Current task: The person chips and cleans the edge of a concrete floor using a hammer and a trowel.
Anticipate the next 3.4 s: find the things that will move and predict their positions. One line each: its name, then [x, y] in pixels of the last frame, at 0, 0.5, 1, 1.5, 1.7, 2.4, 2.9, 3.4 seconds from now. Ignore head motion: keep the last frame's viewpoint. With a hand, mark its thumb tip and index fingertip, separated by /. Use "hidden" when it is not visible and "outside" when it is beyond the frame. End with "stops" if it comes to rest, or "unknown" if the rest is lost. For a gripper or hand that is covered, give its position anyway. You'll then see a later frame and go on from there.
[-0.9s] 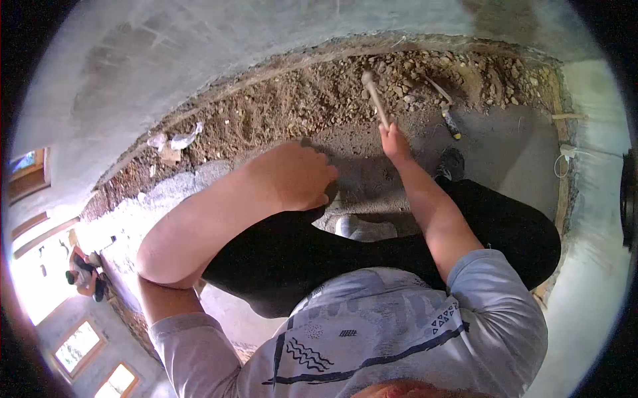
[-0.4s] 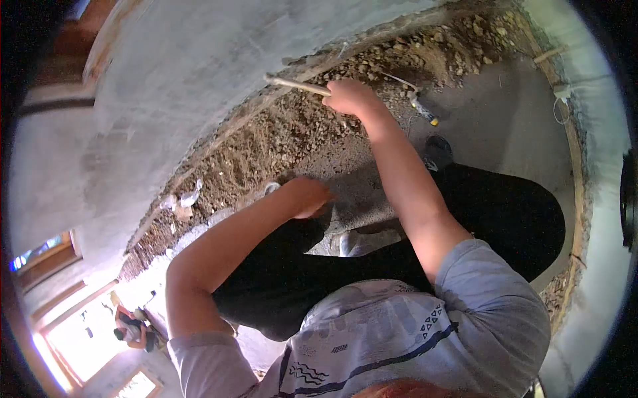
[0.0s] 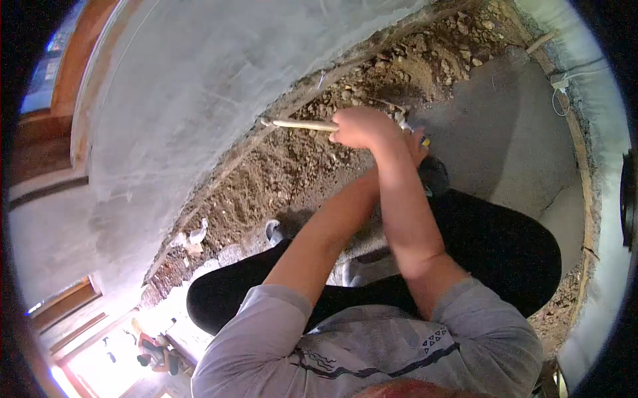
hammer with wooden handle: [299, 124] [292, 127] [303, 125] [305, 126] [307, 124] [326, 138] [332, 149] [330, 148]
metal trowel with yellow-tipped handle: [402, 116] [401, 116] [382, 117] [295, 144] [276, 171] [279, 181] [279, 183] [302, 170]
left hand: [429, 150]/[425, 127] [421, 137]/[410, 125] [396, 145]/[388, 136] [298, 169]/[298, 147] [278, 204]/[274, 196] [295, 205]/[284, 209] [295, 202]/[296, 206] [318, 183]/[316, 185]
right hand: [336, 141]/[344, 137] [329, 137]/[333, 132] [346, 135]/[342, 134] [342, 139]/[349, 135] [340, 137]/[349, 133] [331, 162]/[336, 156] [340, 168]/[351, 166] [341, 167]/[352, 164]

